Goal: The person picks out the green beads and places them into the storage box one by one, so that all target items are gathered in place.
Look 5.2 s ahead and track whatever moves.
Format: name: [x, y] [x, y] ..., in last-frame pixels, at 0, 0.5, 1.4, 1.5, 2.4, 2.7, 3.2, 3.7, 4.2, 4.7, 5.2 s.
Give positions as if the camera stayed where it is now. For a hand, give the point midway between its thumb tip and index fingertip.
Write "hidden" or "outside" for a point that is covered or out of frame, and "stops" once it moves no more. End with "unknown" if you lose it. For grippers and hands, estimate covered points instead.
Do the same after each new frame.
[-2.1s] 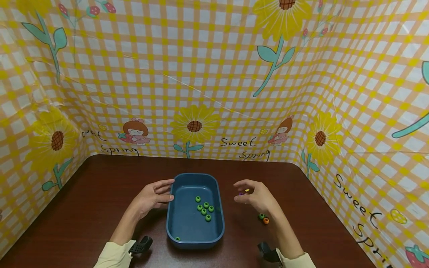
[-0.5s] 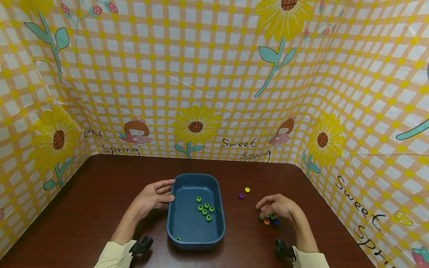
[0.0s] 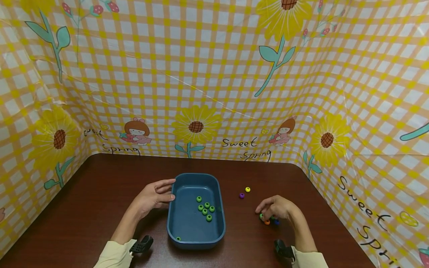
green bead: [261, 216] [261, 215] [260, 215] [260, 215] [255, 207] [253, 206] [247, 200] [242, 196] [230, 194] [221, 191] [212, 190]
right hand: [271, 215] [270, 215] [270, 215] [270, 215] [265, 208] [263, 205] [258, 200] [253, 196] [242, 194] [232, 190] [223, 190]

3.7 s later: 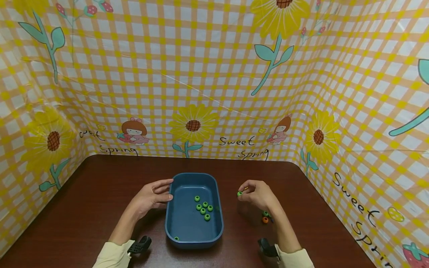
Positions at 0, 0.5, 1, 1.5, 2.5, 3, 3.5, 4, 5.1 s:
green bead: [239, 194] [227, 192] [218, 189] [209, 189] [208, 188] [208, 188] [208, 188] [206, 199] [206, 199]
right hand: [250, 194] [239, 192] [229, 188] [220, 188] [219, 186] [219, 186] [219, 186] [218, 186] [240, 185]

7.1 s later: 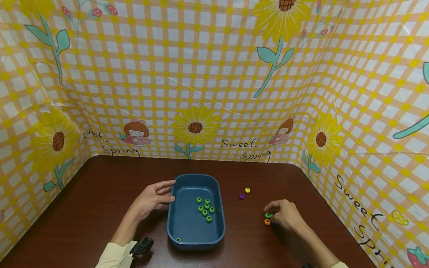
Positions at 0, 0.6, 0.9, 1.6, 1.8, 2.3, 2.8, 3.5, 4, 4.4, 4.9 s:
green bead: [267, 215] [267, 215] [266, 212] [249, 197] [241, 195] [225, 189] [211, 190] [203, 195] stops
right hand: [278, 215] [277, 216] [275, 212] [258, 197] [252, 194] [235, 188] [221, 189] [212, 195] stops

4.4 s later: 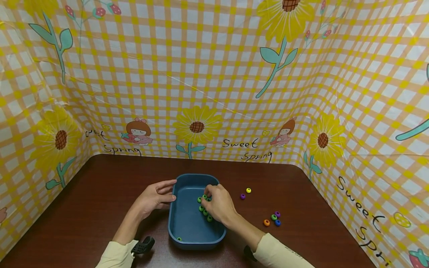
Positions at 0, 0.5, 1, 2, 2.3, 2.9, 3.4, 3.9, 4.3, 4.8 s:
green bead: [274, 217] [274, 217] [274, 217] [274, 217] [274, 217] [274, 217] [274, 217] [274, 217] [274, 217] [268, 210]
right hand: [214, 197] [214, 197] [214, 196] [236, 192] [249, 196] [271, 207] [280, 212] [281, 216] [281, 217] [276, 209]

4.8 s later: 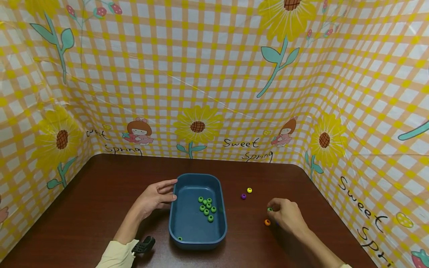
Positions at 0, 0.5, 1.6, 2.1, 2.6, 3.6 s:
green bead: [269, 210] [251, 196] [215, 188] [209, 188] [207, 190] hidden
right hand: [277, 208] [259, 196] [224, 187] [218, 187] [217, 189] [216, 190]

